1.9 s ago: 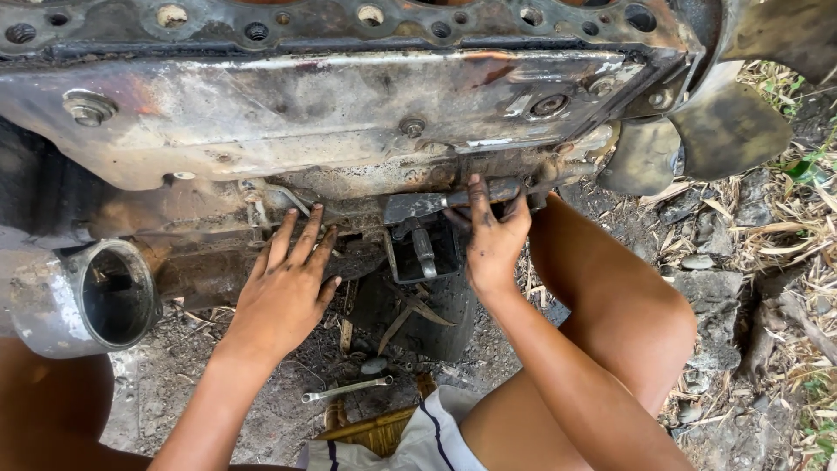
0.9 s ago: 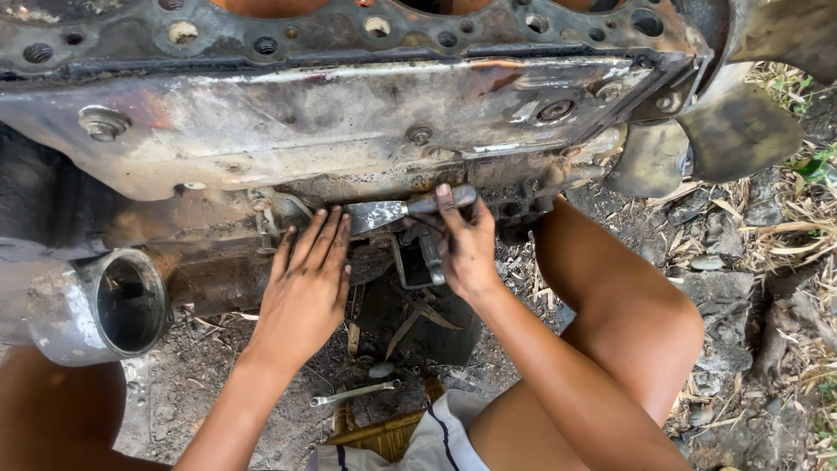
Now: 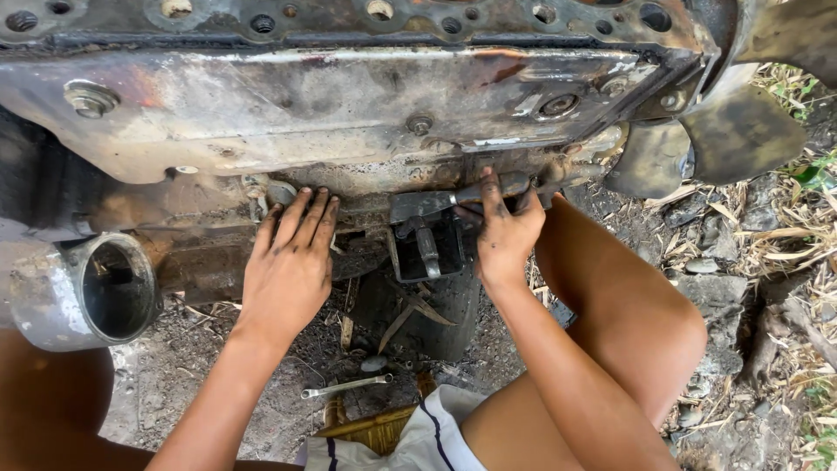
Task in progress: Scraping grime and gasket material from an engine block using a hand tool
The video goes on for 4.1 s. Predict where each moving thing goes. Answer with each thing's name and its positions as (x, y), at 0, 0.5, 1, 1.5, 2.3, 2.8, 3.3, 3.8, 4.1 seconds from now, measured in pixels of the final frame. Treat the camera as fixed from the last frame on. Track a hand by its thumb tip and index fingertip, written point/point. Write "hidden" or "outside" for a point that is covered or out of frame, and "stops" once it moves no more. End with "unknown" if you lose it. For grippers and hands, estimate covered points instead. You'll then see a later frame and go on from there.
wooden-handled metal scraper: (454, 198) (406, 203) (395, 200) (406, 227) (425, 197) (406, 198) (391, 206) (397, 241) (484, 178)
left hand: (318, 253)/(332, 204) (313, 251)/(334, 204) (310, 257)/(332, 206) (312, 271)/(324, 239) (299, 250)/(324, 197) (306, 252)/(331, 203) (308, 252)/(333, 198) (304, 257)/(333, 225) (294, 247)/(310, 211)
right hand: (489, 172)/(494, 183) (444, 179)/(447, 191) (440, 177)/(437, 188) (445, 208)/(434, 196) (459, 161)/(465, 170) (448, 170)/(449, 179) (435, 191)/(433, 201) (426, 230)/(427, 209) (518, 162)/(527, 167)

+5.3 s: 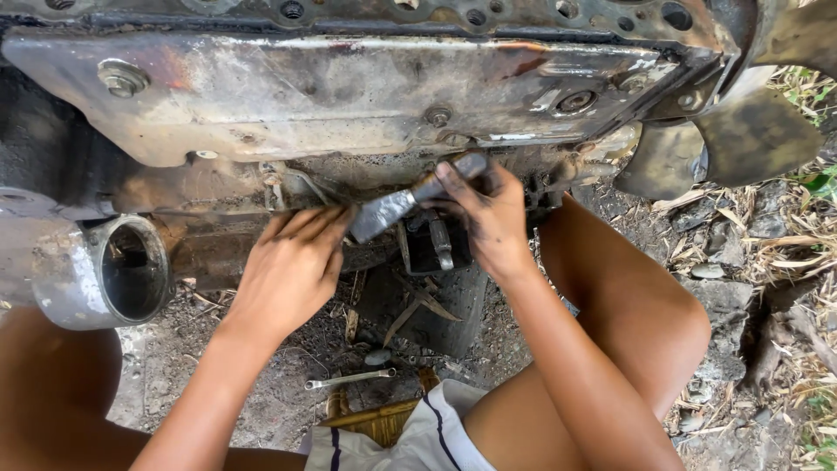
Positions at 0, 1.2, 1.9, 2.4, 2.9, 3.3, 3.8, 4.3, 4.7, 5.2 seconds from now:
wooden-handled metal scraper: (413, 196) (400, 315) (395, 311) (395, 310) (386, 304) (378, 301) (376, 295) (383, 275) (379, 285) (380, 282)
left hand: (325, 247)/(346, 216) (63, 197)/(52, 161) (54, 203)/outside (50, 205)/outside (53, 202)/outside (65, 197)/outside (73, 198)/outside (68, 195)/outside (72, 188)/outside (73, 190)/outside
right hand: (444, 167)/(447, 167) (416, 336)/(420, 316) (396, 326)/(396, 317) (389, 321)/(391, 321) (387, 323)/(381, 315) (381, 318)/(386, 308) (377, 308)/(386, 293) (392, 289)/(394, 276) (378, 300)/(387, 290) (379, 298)/(382, 286)

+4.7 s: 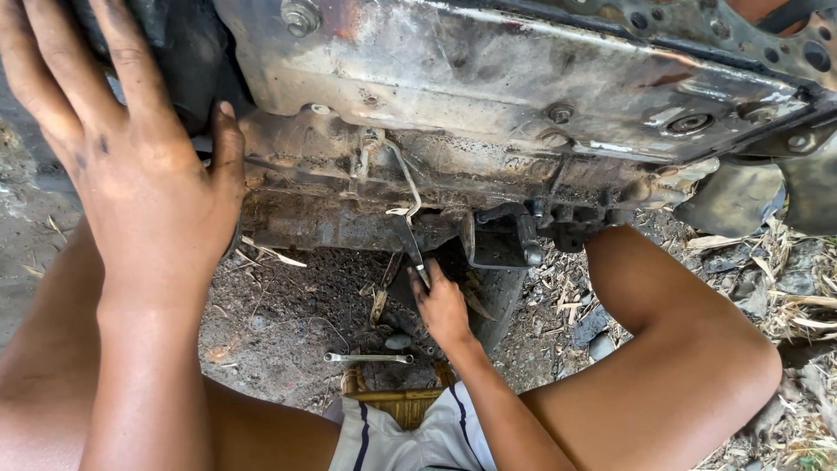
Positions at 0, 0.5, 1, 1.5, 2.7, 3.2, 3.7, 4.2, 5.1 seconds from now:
wooden-handled metal scraper: (418, 264) (421, 261) (424, 257) (418, 267) (362, 254) (363, 246) (363, 271) (368, 296) (404, 303)
left hand: (208, 104)/outside (210, 106)/outside (206, 110)/(98, 7) (212, 113)/outside (216, 106)/outside (220, 109)/outside (217, 109)/outside stops
right hand: (417, 278)/(424, 271) (419, 277)/(422, 266) (422, 270)/(424, 257) (417, 286)/(420, 274) (364, 265)/(378, 263) (374, 258)/(374, 250) (379, 290)/(369, 287) (367, 306)/(382, 308) (404, 323)/(411, 315)

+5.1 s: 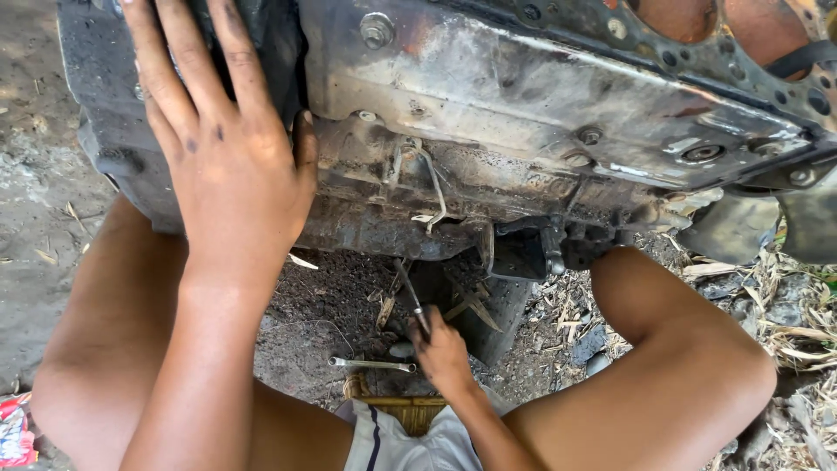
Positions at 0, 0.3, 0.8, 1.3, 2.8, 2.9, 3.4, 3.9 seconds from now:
wooden-handled metal scraper: (417, 309) (450, 305) (478, 300) (448, 297) (451, 264) (453, 266) (444, 264) (457, 274)
left hand: (296, 112)/outside (291, 114)/outside (290, 116)/(209, 2) (290, 121)/(211, 5) (399, 264)/(395, 245) (396, 266)/(393, 247) (395, 261)/(405, 240) (390, 265)/(396, 246)
right hand: (416, 328)/(423, 320) (443, 318)/(442, 322) (476, 308)/(461, 304) (446, 312)/(443, 306) (447, 272)/(444, 281) (450, 278)/(450, 280) (436, 274)/(437, 279) (452, 285)/(459, 288)

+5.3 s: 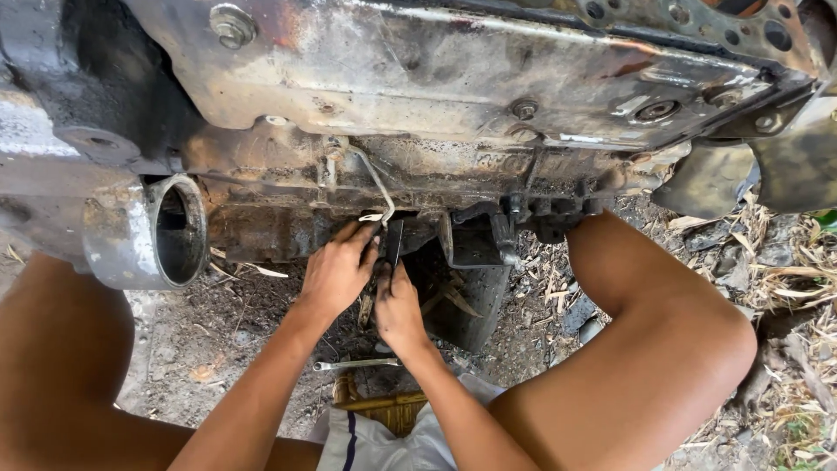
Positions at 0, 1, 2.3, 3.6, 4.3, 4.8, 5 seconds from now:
wooden-handled metal scraper: (394, 266) (402, 259) (398, 260) (399, 284) (379, 281) (397, 263) (404, 253)
left hand: (373, 248)/(373, 233) (370, 248)/(377, 235) (379, 247)/(380, 244) (390, 262)/(385, 270) (335, 281)/(346, 246) stops
right hand: (383, 274)/(380, 264) (391, 271)/(397, 271) (406, 276)/(410, 257) (395, 310)/(399, 294) (371, 280)/(369, 298) (395, 279)/(401, 281) (397, 262)/(407, 265)

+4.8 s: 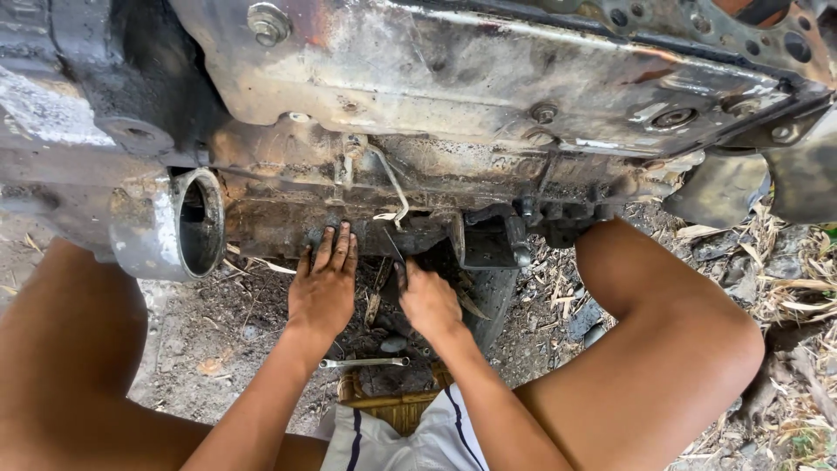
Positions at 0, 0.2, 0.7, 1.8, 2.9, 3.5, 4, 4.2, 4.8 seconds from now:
wooden-handled metal scraper: (403, 262) (410, 252) (397, 268) (397, 279) (380, 256) (366, 268) (364, 260) (347, 259) (343, 254)
left hand: (338, 280)/(352, 239) (338, 281)/(354, 241) (335, 286)/(354, 240) (315, 283)/(328, 246) (317, 270)/(323, 225) (298, 286)/(309, 243) (300, 289)/(307, 244) (289, 268)/(251, 252) (216, 244)/(219, 231)
right hand: (400, 278)/(406, 281) (403, 261)/(413, 264) (392, 283)/(397, 291) (392, 293)/(398, 295) (376, 270)/(377, 276) (366, 283)/(369, 286) (361, 276)/(367, 279) (349, 279)/(351, 279) (339, 269)/(343, 270)

